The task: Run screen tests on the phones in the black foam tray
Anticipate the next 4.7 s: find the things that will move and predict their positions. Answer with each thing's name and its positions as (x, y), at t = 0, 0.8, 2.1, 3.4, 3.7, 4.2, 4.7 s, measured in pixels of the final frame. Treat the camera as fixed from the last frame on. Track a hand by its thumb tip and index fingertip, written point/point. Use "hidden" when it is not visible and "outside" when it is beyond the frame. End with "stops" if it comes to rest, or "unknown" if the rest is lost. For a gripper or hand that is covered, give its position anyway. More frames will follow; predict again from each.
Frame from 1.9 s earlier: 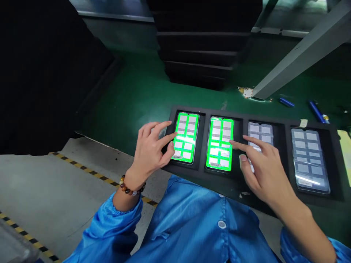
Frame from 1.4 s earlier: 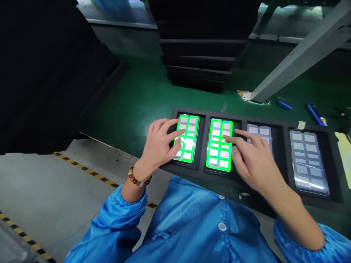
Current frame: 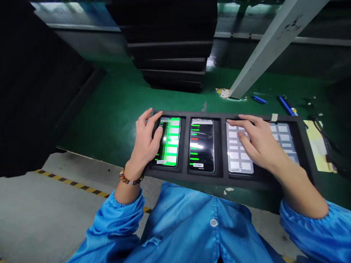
right hand: (239, 133)/(229, 124) (256, 190)/(240, 180) (240, 133)/(229, 127) (268, 181)/(254, 167) (247, 158)/(238, 141) (256, 182)/(243, 162) (257, 170)/(246, 153)

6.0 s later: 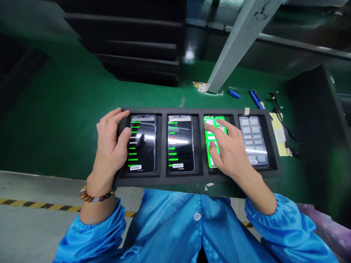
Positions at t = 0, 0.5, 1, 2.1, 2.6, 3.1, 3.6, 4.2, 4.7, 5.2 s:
left hand: (130, 129)/(130, 112) (131, 127)/(127, 110) (134, 123)/(128, 107) (137, 123)/(132, 107) (128, 122)/(130, 110) (128, 122)/(130, 110) (130, 123)/(133, 109) (130, 123)/(130, 108) (131, 123)/(130, 108) (133, 123)/(130, 107)
right hand: (213, 144)/(205, 128) (268, 131)/(256, 121) (259, 152)/(248, 139) (278, 153)/(269, 138) (270, 127)/(259, 116) (261, 129)/(249, 117) (271, 171)/(264, 155) (266, 184)/(259, 165) (280, 176)/(277, 157) (269, 174)/(264, 155)

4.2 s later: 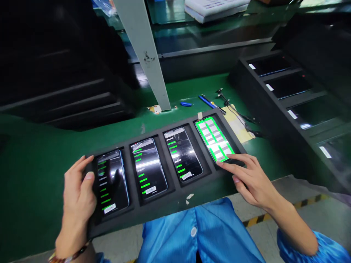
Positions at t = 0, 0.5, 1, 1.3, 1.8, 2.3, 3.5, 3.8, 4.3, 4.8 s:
left hand: (92, 171)/(93, 156) (94, 171)/(93, 155) (95, 170)/(92, 155) (94, 171)/(92, 156) (95, 170)/(93, 156) (95, 171)/(92, 156) (95, 170)/(92, 156) (95, 170)/(91, 156) (93, 163)/(87, 151) (86, 147)/(83, 137)
right hand: (235, 177)/(218, 163) (243, 164)/(234, 148) (232, 167)/(222, 151) (222, 163)/(213, 148) (226, 155)/(216, 139) (224, 149)/(214, 134) (219, 133)/(211, 122) (213, 132)/(203, 123) (225, 124)/(216, 115) (248, 117)/(244, 102)

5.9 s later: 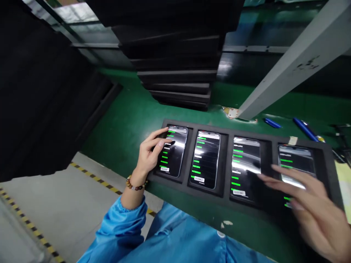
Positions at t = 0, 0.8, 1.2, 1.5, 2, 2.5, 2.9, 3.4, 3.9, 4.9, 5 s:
left hand: (162, 141)/(170, 140) (191, 170)/(203, 159) (211, 166)/(224, 155) (235, 177)/(247, 169) (236, 172)/(249, 165) (235, 162)/(244, 155) (234, 158)/(245, 150) (165, 156)/(173, 154) (163, 146)/(173, 140) (164, 156)/(163, 133) (165, 154)/(165, 133)

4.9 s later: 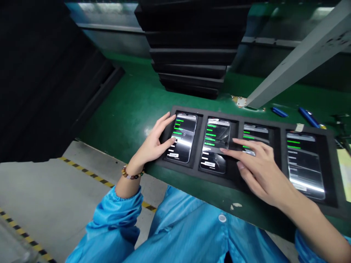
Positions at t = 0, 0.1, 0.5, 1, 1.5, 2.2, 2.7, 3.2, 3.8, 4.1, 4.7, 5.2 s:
smartphone with blue edges: (256, 151) (256, 151) (256, 151) (256, 151) (256, 151) (256, 151) (256, 151) (256, 151) (256, 151) (256, 151) (256, 151) (272, 155)
smartphone with blue edges: (305, 164) (305, 164) (305, 164) (305, 164) (305, 164) (305, 164) (305, 164) (305, 164) (312, 162) (323, 165) stops
left hand: (176, 139)/(175, 116) (177, 138)/(177, 117) (176, 132)/(178, 114) (176, 131)/(180, 115) (182, 134)/(182, 124) (177, 136)/(182, 130) (176, 139)/(183, 134) (174, 131)/(175, 123) (188, 139)/(174, 133) (188, 139)/(176, 132) (181, 135)/(177, 134) (207, 145)/(204, 135)
right hand: (242, 165)/(224, 152) (258, 165)/(240, 151) (289, 171)/(270, 156) (329, 178)/(314, 157) (337, 178)/(316, 158) (284, 170)/(269, 152) (244, 160)/(232, 140) (304, 162)/(322, 143) (294, 154)/(337, 137) (314, 155)/(344, 139) (244, 142)/(257, 116) (267, 139)/(270, 110)

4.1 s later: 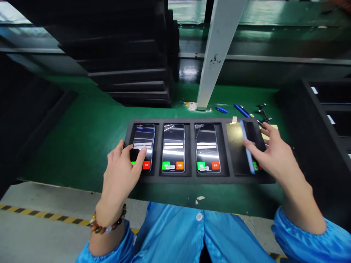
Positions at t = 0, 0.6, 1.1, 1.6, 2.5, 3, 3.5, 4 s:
smartphone with blue edges: (143, 148) (143, 148) (143, 148) (143, 148) (151, 149) stops
smartphone with blue edges: (207, 148) (207, 148) (218, 148) (215, 148) stops
left hand: (146, 150)/(137, 146) (138, 147)/(138, 148) (160, 152)/(159, 143) (134, 147)/(136, 142) (139, 150)/(139, 142) (139, 162)/(129, 142) (137, 149)/(130, 134) unknown
right hand: (246, 141)/(262, 124) (198, 141)/(203, 118) (210, 136)/(209, 112) (179, 151)/(178, 133) (212, 144)/(210, 121) (181, 185)/(164, 172) (246, 182)/(235, 166) (270, 161)/(266, 144)

